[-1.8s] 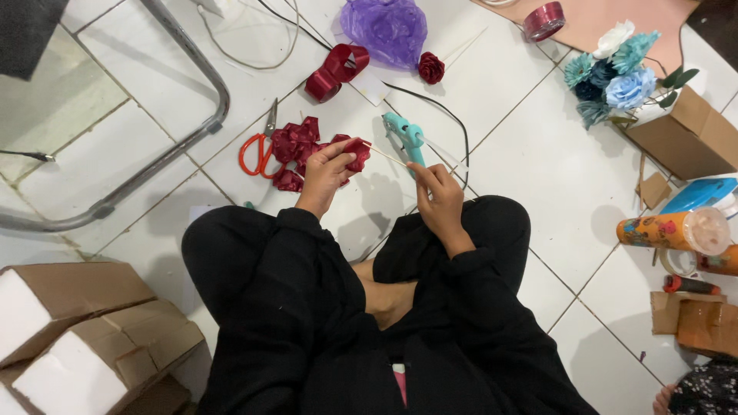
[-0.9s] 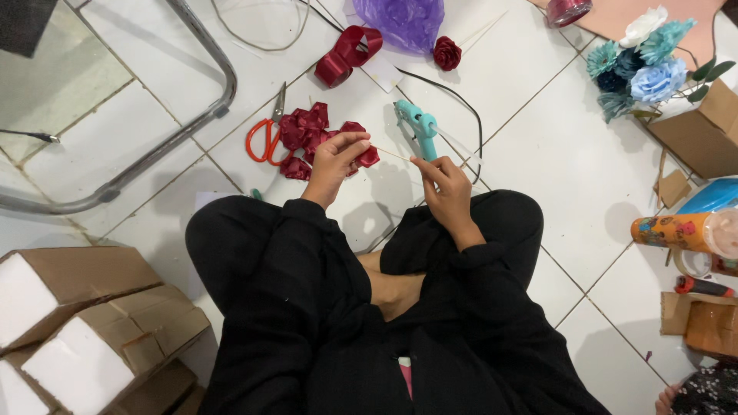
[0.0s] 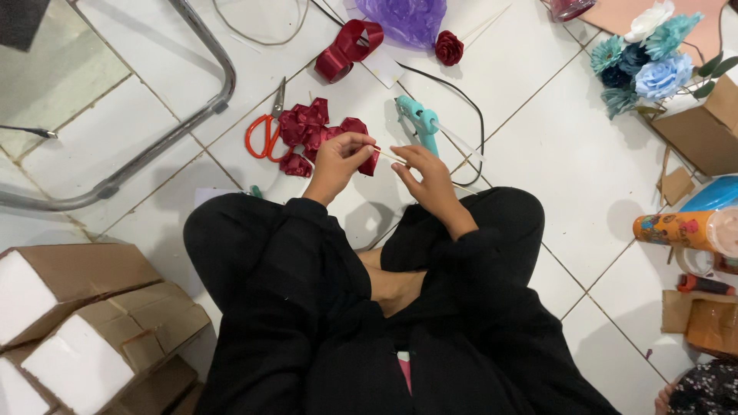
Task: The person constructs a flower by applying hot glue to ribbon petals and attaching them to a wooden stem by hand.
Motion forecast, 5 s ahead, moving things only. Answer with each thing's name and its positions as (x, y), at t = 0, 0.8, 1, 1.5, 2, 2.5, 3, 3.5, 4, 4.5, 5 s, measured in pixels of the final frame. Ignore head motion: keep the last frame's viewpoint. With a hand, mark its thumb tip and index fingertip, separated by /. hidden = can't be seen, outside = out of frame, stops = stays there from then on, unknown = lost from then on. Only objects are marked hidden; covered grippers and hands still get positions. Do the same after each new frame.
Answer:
wooden skewer stem: (420, 171) (430, 161) (436, 162) (448, 167) (452, 168) (456, 169) (456, 168) (454, 171) (455, 171) (455, 166) (452, 161)
red ribbon petal: (367, 160) (364, 160) (374, 164) (382, 169) (389, 173) (393, 173) (393, 174) (392, 179) (393, 180) (390, 173) (389, 161)
left hand: (374, 149)/(376, 139) (371, 145)/(370, 145) (379, 151)/(378, 144) (387, 163)/(389, 155) (396, 166)/(398, 160) (398, 167)/(401, 160) (398, 168)/(402, 158) (395, 174)/(399, 162) (395, 175)/(398, 160) (394, 166)/(398, 152) (387, 151)/(393, 141)
right hand: (392, 165)/(389, 150) (390, 153)/(373, 151) (397, 153)/(381, 150) (392, 160)/(392, 157) (400, 165)/(399, 162) (405, 165)/(404, 163) (405, 164)/(406, 161) (403, 173)/(404, 168) (405, 175)/(403, 170) (403, 164)/(401, 162) (403, 154)/(402, 147)

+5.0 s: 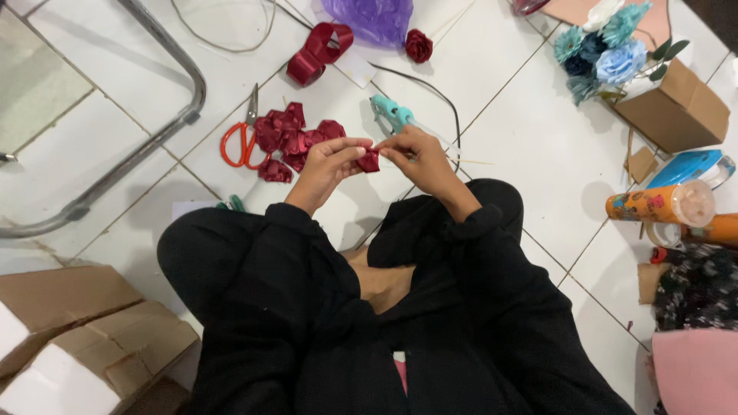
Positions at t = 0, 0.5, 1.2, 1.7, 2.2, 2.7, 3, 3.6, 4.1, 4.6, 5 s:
wooden skewer stem: (429, 156) (425, 154) (420, 156) (420, 154) (423, 151) (420, 161) (423, 162) (427, 149) (423, 148) (424, 155) (411, 160)
red ribbon petal: (368, 160) (364, 154) (361, 154) (363, 152) (364, 151) (362, 154) (364, 153) (361, 150) (360, 145) (364, 140) (355, 136)
left hand: (365, 150)/(370, 140) (363, 146)/(366, 136) (364, 150)/(363, 133) (364, 148)/(366, 136) (363, 145)/(363, 133) (368, 150)/(367, 135) (369, 150)/(367, 137) (357, 138)/(364, 134) (345, 139)/(364, 129) (364, 148)/(364, 124) (359, 143)/(356, 116)

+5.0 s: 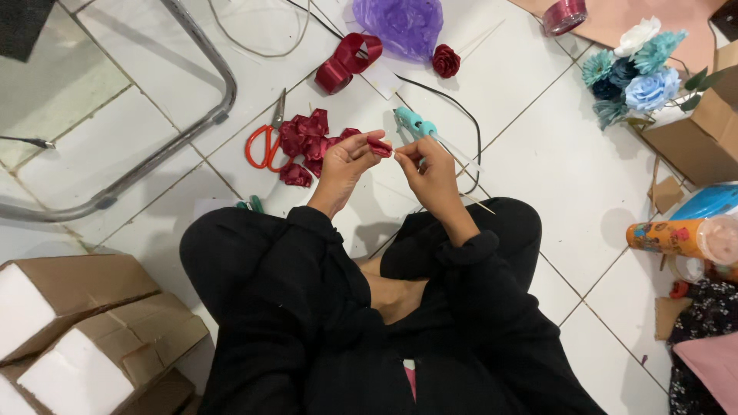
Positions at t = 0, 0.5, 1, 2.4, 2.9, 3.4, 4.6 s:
wooden skewer stem: (434, 175) (423, 183) (416, 182) (394, 177) (389, 173) (382, 180) (352, 172)
red ribbon petal: (379, 148) (373, 141) (372, 135) (362, 133) (355, 129) (351, 125) (318, 128)
left hand: (384, 155)/(382, 129) (379, 149)/(377, 128) (376, 144)/(366, 131) (368, 138)/(371, 135) (360, 134)/(364, 135) (358, 129)/(361, 129) (321, 117)/(323, 123)
right hand: (396, 154)/(399, 151) (388, 154)/(392, 152) (390, 152)/(389, 155) (375, 158)/(376, 154) (371, 155)/(370, 152) (365, 151)/(363, 145) (349, 170)/(343, 165)

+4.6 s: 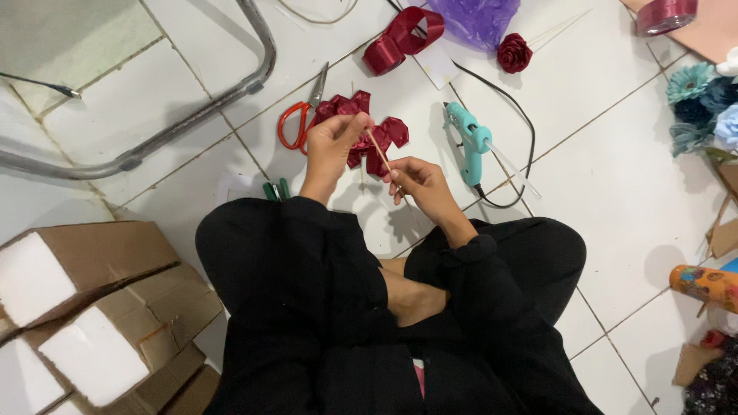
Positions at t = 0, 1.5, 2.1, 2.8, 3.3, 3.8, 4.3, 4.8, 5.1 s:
wooden skewer stem: (392, 175) (424, 170) stops
red ribbon petal: (363, 122) (409, 114) stops
red ribbon petal: hidden hidden (392, 116) (400, 117) (402, 117) (409, 125) (413, 130) (407, 126) (392, 118)
teal hot glue gun: (470, 134) (470, 134) (473, 125) (452, 144) (454, 144) (461, 138) (462, 137) (471, 129) (470, 121)
left hand: (369, 114)/(370, 118) (385, 151)/(382, 143) (393, 120)/(392, 122) (400, 121)/(397, 119) (402, 120)/(399, 118) (409, 127)/(407, 124) (412, 133)/(411, 131) (406, 129)/(405, 127) (385, 123)/(389, 120)
right hand: (390, 173)/(384, 165) (431, 170)/(446, 176) (453, 141)/(458, 135) (436, 152)/(447, 167) (443, 153)/(446, 171) (446, 147)/(450, 167) (448, 146)/(452, 167) (451, 147)/(459, 167) (442, 139)/(481, 133)

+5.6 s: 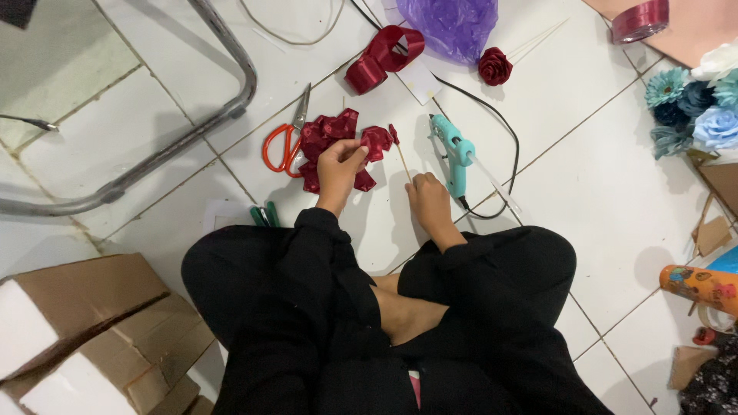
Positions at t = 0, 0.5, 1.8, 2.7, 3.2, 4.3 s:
wooden skewer stem: (413, 184) (419, 187) (413, 198) stops
red ribbon petal: (393, 134) (403, 129) (371, 164) stops
red ribbon petal: (371, 146) (358, 160) (375, 172) stops
left hand: (368, 149)/(364, 143) (352, 158)/(353, 148) (369, 163)/(368, 156) (359, 161)/(365, 157) (358, 161)/(362, 157) (365, 167)/(362, 153)

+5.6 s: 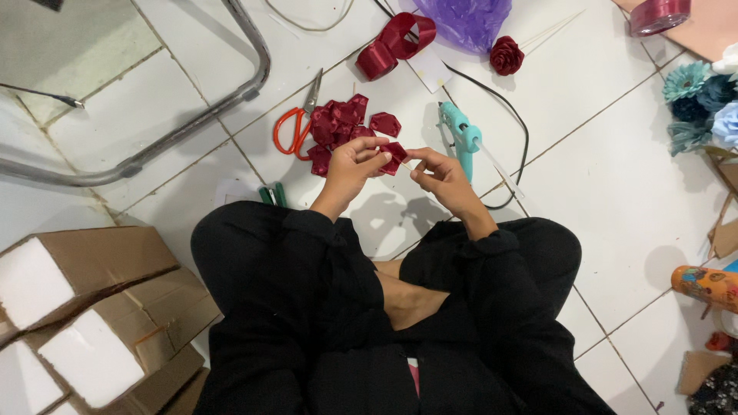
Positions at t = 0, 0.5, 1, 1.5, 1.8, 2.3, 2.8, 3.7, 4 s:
left hand: (391, 157)/(387, 140) (392, 156)/(390, 144) (391, 153)/(388, 145) (389, 151)/(388, 146) (402, 158)/(394, 144) (397, 160)/(390, 141) (392, 162)/(390, 142) (401, 164)/(402, 151) (401, 167)/(402, 152)

